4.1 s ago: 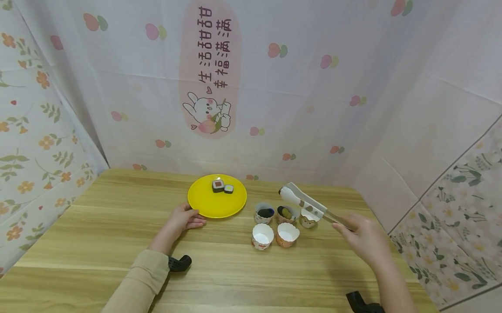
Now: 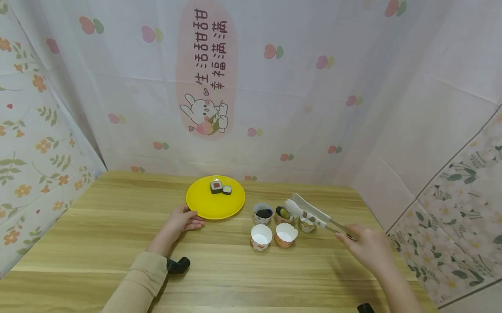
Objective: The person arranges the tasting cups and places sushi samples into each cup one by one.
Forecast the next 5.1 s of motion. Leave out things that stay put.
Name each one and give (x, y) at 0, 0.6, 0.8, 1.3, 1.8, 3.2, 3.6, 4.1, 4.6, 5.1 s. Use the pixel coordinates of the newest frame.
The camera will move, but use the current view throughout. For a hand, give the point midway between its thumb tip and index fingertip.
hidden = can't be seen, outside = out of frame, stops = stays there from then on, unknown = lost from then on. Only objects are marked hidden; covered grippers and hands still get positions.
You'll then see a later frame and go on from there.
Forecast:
white-tipped metal tongs: (322, 220) (309, 215) (304, 215) (293, 211) (284, 206) (264, 195) (258, 193) (256, 190) (254, 192) (252, 192)
right hand: (343, 232) (328, 226) (323, 226) (311, 220) (302, 215) (279, 205) (276, 204) (273, 201) (269, 200) (266, 199)

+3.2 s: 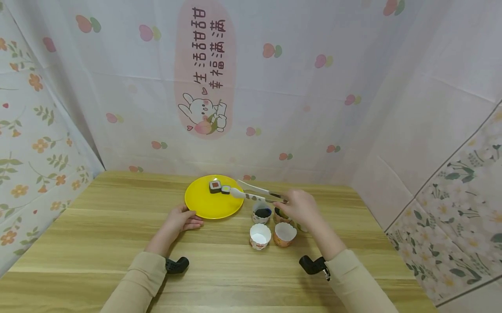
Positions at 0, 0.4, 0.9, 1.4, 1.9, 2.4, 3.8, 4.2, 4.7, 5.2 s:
white-tipped metal tongs: (263, 195) (257, 193) (255, 190) (253, 192) (251, 192) (248, 192) (249, 193) stops
right hand: (278, 205) (275, 204) (272, 200) (267, 200) (265, 198) (263, 200) (263, 203) stops

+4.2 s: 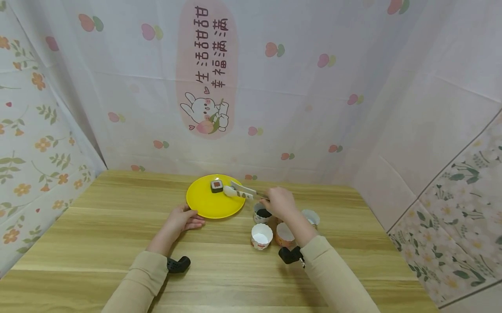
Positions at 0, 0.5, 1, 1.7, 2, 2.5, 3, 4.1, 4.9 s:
white-tipped metal tongs: (251, 194) (252, 194) (253, 195) (257, 196) (259, 197) (264, 201) (269, 205) (286, 217) (293, 230)
small sushi roll with green filling: hidden hidden (229, 189) (230, 189) (231, 189) (232, 191) (235, 195) (247, 206) (253, 218)
right hand: (265, 204) (266, 204) (268, 205) (270, 204) (273, 206) (280, 213) (286, 216) (305, 228) (315, 238)

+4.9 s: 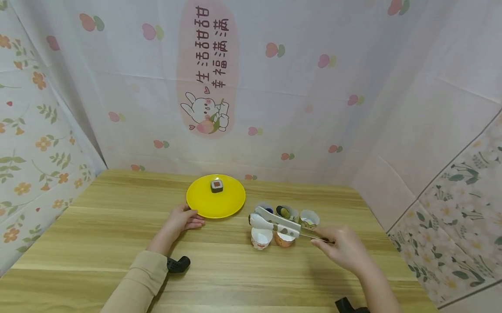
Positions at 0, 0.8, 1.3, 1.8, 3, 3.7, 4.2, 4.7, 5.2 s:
white-tipped metal tongs: (293, 230) (298, 237) (297, 239) (295, 238) (291, 230) (286, 223) (278, 218) (269, 215) (262, 209)
small sushi roll with green filling: (253, 218) (258, 227) (258, 230) (258, 232) stops
right hand: (315, 238) (321, 246) (319, 249) (318, 248) (311, 241) (304, 234) (296, 228) (287, 228) (280, 225)

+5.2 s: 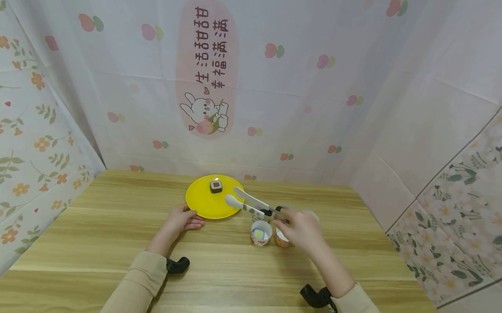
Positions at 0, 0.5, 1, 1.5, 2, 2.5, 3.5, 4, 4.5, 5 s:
white-tipped metal tongs: (261, 210) (256, 206) (249, 203) (244, 201) (241, 200) (238, 200) (232, 197) stops
right hand: (279, 225) (271, 218) (260, 213) (256, 214) (250, 210) (247, 213) (241, 210) stops

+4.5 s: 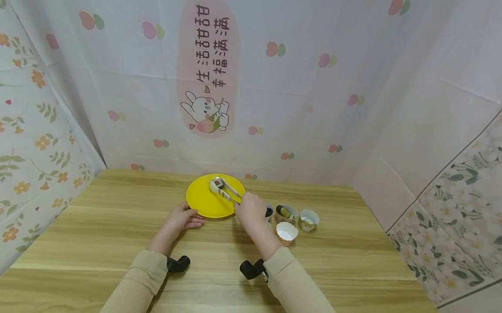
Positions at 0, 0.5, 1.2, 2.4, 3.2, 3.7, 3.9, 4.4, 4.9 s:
white-tipped metal tongs: (231, 196) (231, 195) (230, 195) (233, 196) (235, 196) (242, 198) (244, 198) (252, 201) (261, 204)
sushi roll with red filling: (218, 183) (218, 183) (219, 183) (219, 182) (218, 181) (223, 180) (224, 180) (227, 180) (231, 185)
right hand: (241, 207) (241, 208) (239, 209) (243, 209) (245, 208) (252, 210) (255, 213) (263, 212) (275, 219)

